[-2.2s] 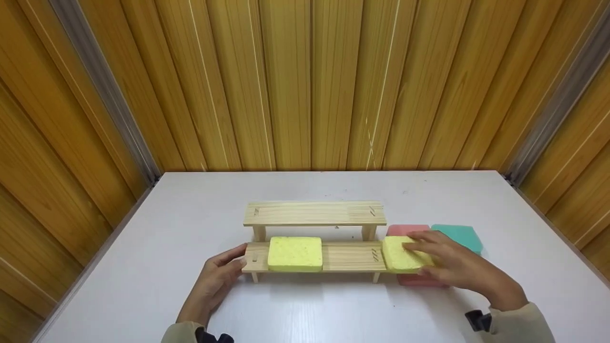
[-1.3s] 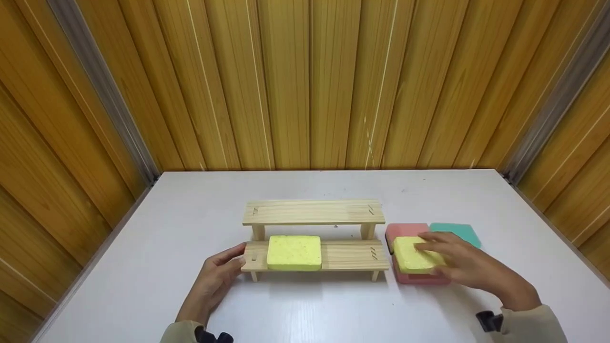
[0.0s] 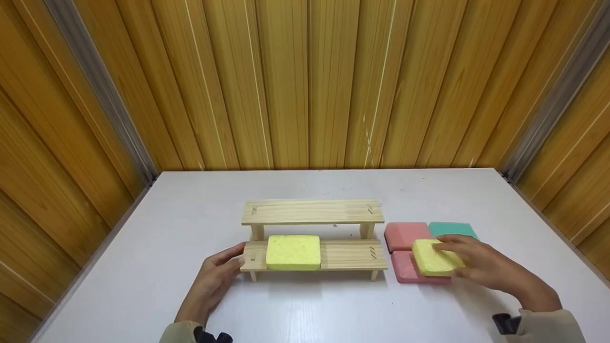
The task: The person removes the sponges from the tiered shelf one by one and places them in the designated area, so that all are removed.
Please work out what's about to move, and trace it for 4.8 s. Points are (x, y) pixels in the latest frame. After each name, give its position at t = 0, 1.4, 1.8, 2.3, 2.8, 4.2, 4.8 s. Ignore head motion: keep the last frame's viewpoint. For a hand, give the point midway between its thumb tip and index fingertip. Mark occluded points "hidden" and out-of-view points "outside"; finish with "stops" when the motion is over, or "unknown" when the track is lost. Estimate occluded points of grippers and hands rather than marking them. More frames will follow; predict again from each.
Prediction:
yellow sponge: (438, 257) (459, 258) (463, 259) (468, 262) (470, 264) stops
right hand: (448, 264) (468, 266) (474, 266) (479, 268) (479, 270) (476, 275) (474, 274)

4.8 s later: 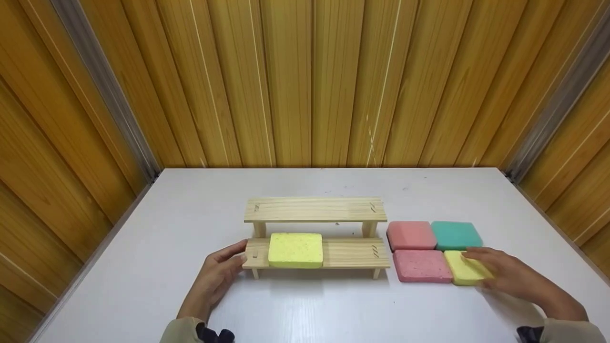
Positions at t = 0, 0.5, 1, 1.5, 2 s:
right hand: (476, 274) (474, 268) (463, 255) (450, 249) (432, 238)

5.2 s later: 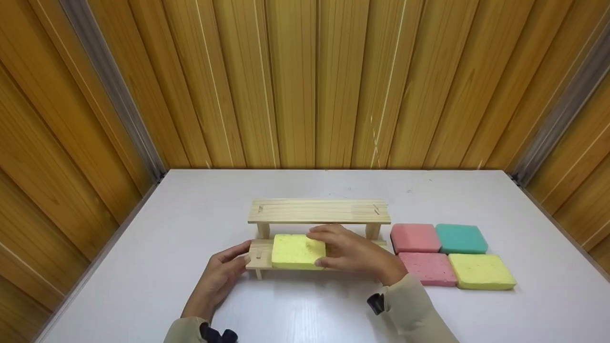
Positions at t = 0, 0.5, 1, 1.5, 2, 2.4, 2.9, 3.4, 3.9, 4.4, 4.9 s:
yellow sponge: (298, 252) (299, 251) (298, 251) (297, 251) (297, 251) (297, 251) (297, 252) (298, 251) (300, 252) (307, 254) (316, 254)
right hand: (317, 253) (308, 256) (304, 258) (304, 261) (304, 261) (303, 261) (303, 261) (304, 263) (307, 263) (315, 264) (324, 265)

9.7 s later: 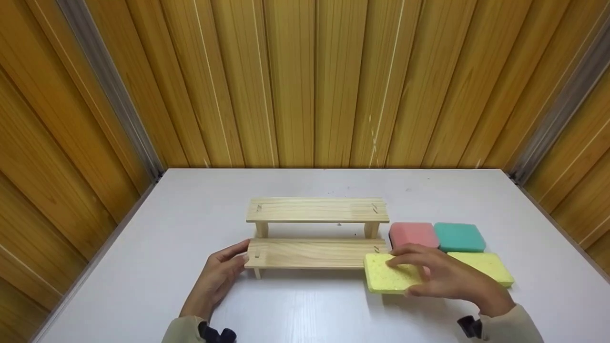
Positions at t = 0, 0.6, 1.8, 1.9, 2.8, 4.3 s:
yellow sponge: (395, 272) (401, 274) (418, 279) (419, 279) (429, 287) (432, 295)
right hand: (403, 283) (410, 284) (424, 286) (426, 287) (433, 295) (435, 303)

